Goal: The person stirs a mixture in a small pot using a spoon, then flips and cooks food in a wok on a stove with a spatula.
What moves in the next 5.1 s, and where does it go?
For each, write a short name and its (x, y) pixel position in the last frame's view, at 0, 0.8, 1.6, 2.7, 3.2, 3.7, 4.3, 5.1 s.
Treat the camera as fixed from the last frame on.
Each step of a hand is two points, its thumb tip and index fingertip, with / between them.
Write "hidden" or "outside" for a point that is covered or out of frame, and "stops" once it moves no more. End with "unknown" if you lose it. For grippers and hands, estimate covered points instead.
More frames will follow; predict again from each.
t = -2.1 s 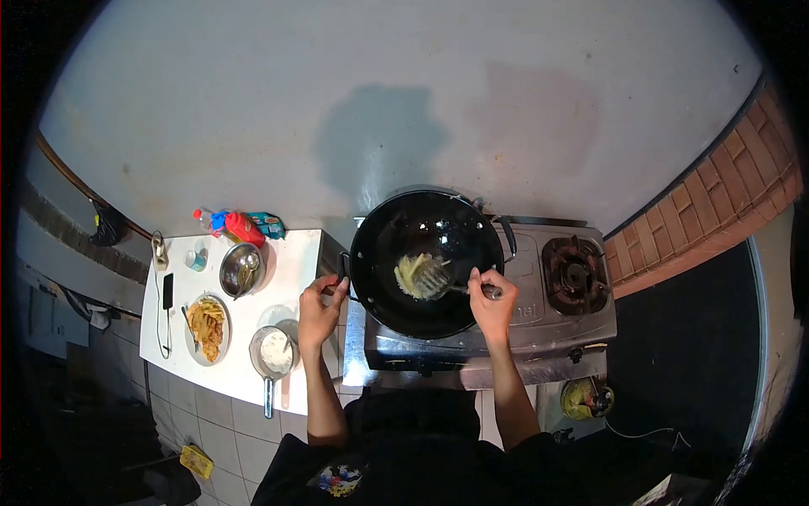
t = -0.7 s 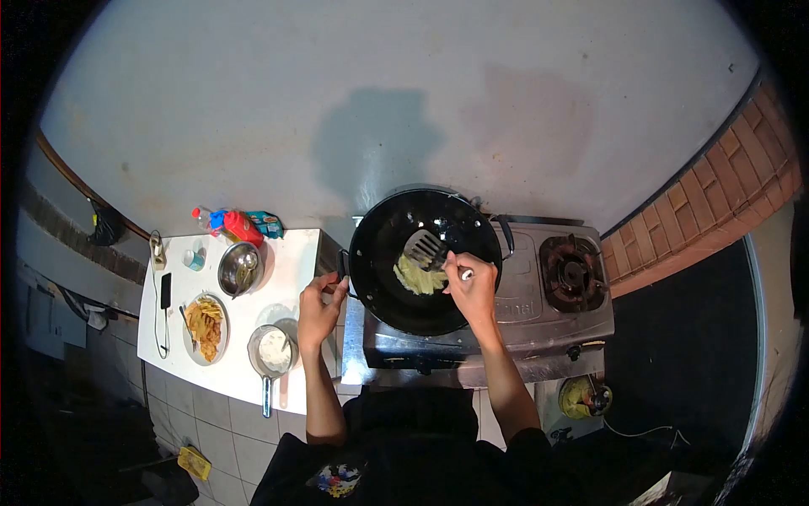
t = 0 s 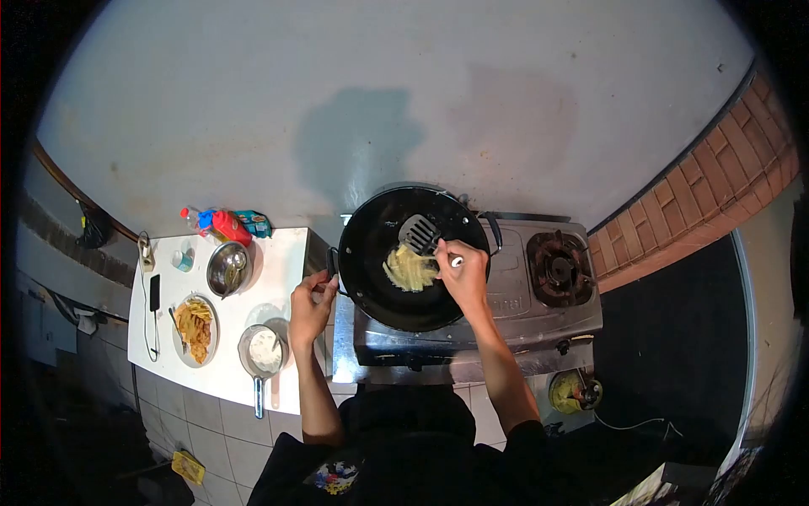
slotted spatula with metal handle: (429, 242) (447, 254) (439, 262) (434, 271) (437, 267) (440, 269) (433, 268) (447, 262)
right hand: (439, 245)/(441, 254) (455, 250)/(460, 262) (458, 249)/(454, 266) (458, 252)/(451, 270) (462, 248)/(459, 268) (457, 249)/(454, 268) (449, 256)/(453, 271) (466, 247)/(466, 266)

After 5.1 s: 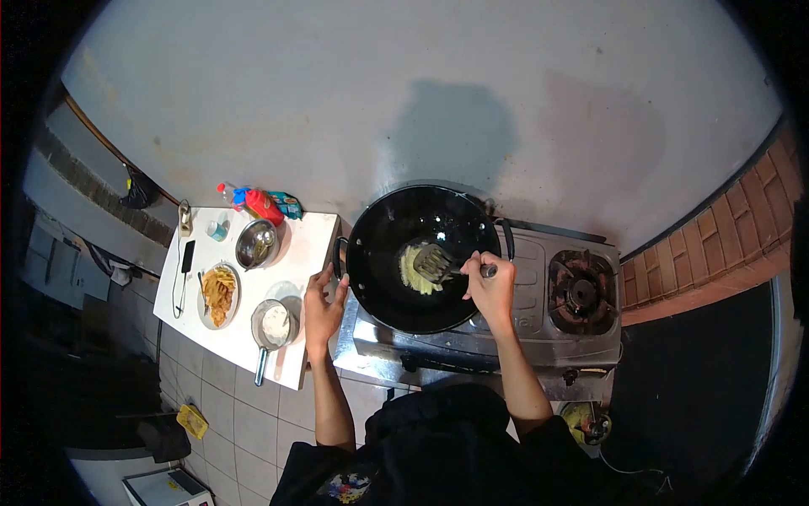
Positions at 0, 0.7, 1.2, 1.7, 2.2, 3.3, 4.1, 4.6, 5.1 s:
slotted spatula with metal handle: (449, 267) (449, 268) (453, 285) (453, 275) (457, 278) (450, 280) (452, 275) (437, 272) (426, 274)
right hand: (471, 255)/(468, 274) (469, 254)/(469, 274) (478, 271)/(479, 289) (473, 260)/(477, 278) (455, 236)/(468, 252) (474, 256)/(473, 273) (476, 256)/(471, 271) (464, 255)/(455, 272) (453, 260)/(447, 275)

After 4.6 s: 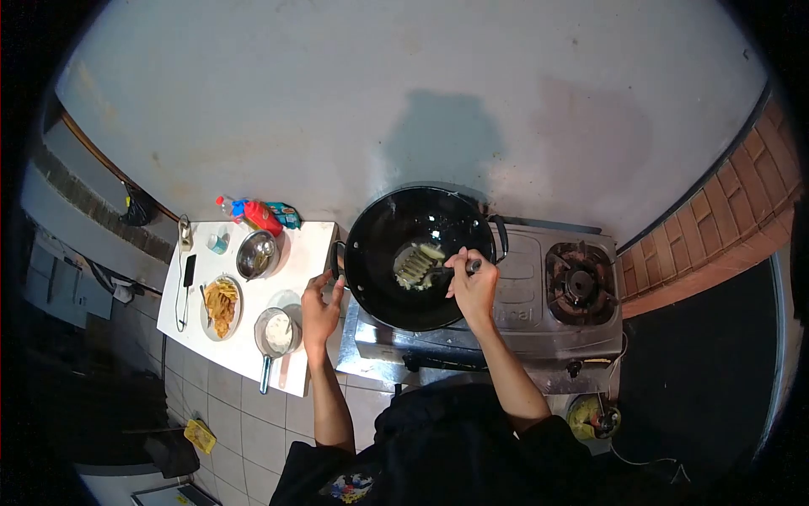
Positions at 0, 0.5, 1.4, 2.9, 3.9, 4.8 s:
right hand: (458, 250)/(451, 267) (448, 256)/(443, 271) (464, 255)/(460, 272) (463, 247)/(455, 263) (467, 246)/(459, 260) (479, 249)/(471, 265)

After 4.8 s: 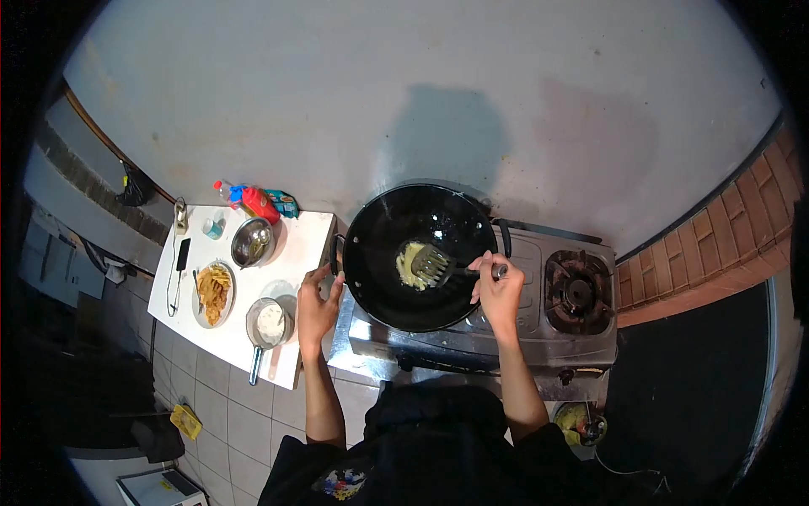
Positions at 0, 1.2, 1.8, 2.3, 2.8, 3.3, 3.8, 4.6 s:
slotted spatula with metal handle: (449, 268) (455, 278) (451, 275) (465, 267) (430, 258) (443, 263) (437, 261) (434, 261)
bunch of pale potato strips: (416, 266) (413, 268) (411, 268) (407, 265) (380, 252) (386, 253) (396, 254) (400, 257)
left hand: (342, 276)/(328, 266) (345, 280)/(329, 267) (344, 279)/(328, 266) (335, 267)/(328, 261) (330, 260)/(326, 260) (332, 265)/(329, 261) stops
right hand: (483, 253)/(473, 268) (473, 255)/(481, 274) (468, 260)/(473, 278) (475, 246)/(486, 261) (454, 227)/(451, 250) (465, 234)/(465, 253) (459, 238)/(457, 255) (458, 240)/(456, 257)

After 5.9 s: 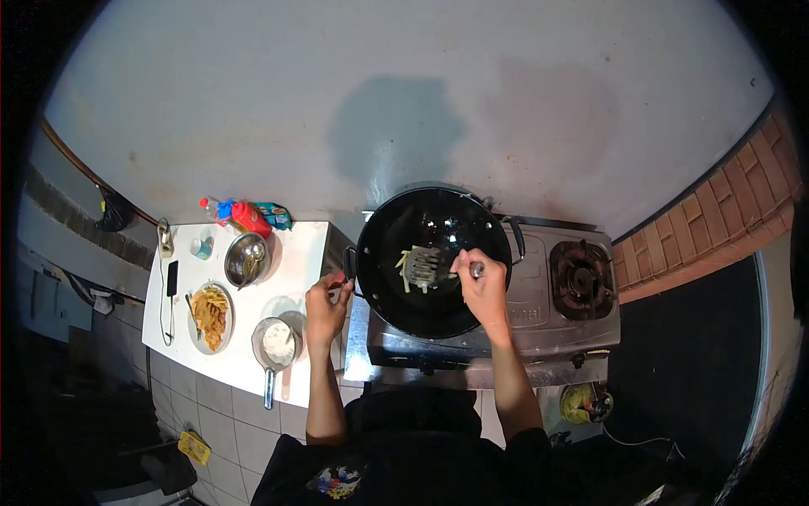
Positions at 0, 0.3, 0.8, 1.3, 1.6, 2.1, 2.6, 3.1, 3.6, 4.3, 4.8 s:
slotted spatula with metal handle: (440, 271) (448, 276) (433, 279) (439, 271) (469, 243) (444, 261) (442, 281) (449, 274) (468, 265) (491, 276) (474, 258)
right hand: (459, 255)/(461, 270) (464, 261)/(472, 276) (447, 260)/(456, 274) (451, 254)/(458, 265) (481, 230)/(489, 243) (476, 236)/(472, 256) (459, 268)/(465, 279) (474, 246)/(470, 262) (506, 244)/(493, 261) (517, 254)/(513, 270) (477, 225)/(482, 236)

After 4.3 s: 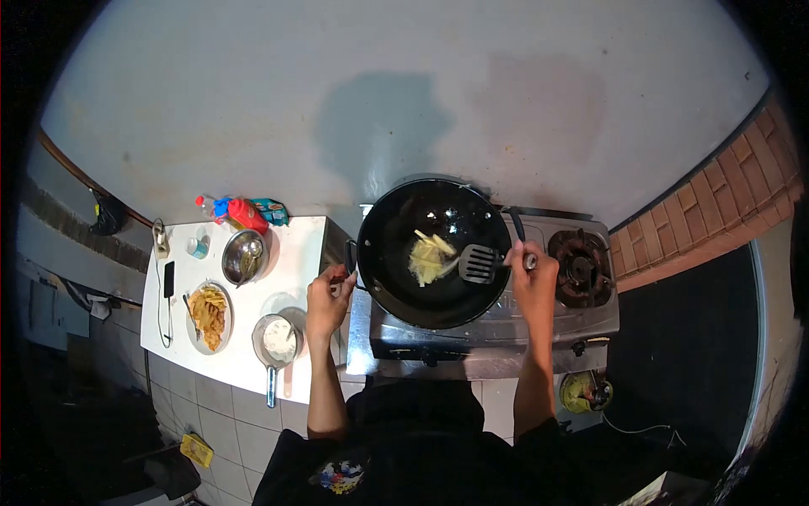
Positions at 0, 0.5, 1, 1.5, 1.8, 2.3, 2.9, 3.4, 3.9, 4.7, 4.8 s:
slotted spatula with metal handle: (493, 264) (476, 248) (460, 218) (446, 213) (478, 217) (459, 245) (464, 247) (448, 269) (448, 273) (491, 245) (491, 241)
bunch of pale potato strips: (429, 257) (429, 257) (429, 257) (429, 257) (429, 257) (423, 263) (436, 270) (432, 262) (436, 261) (444, 264) (444, 264)
right hand: (518, 242)/(515, 258) (479, 214)/(484, 226) (461, 214)/(470, 216) (450, 224)/(456, 219) (478, 210)/(483, 205) (457, 218)/(463, 216) (474, 246)/(477, 238) (455, 257)/(455, 255) (453, 279)/(450, 270) (493, 223)/(497, 224) (493, 217)/(499, 219)

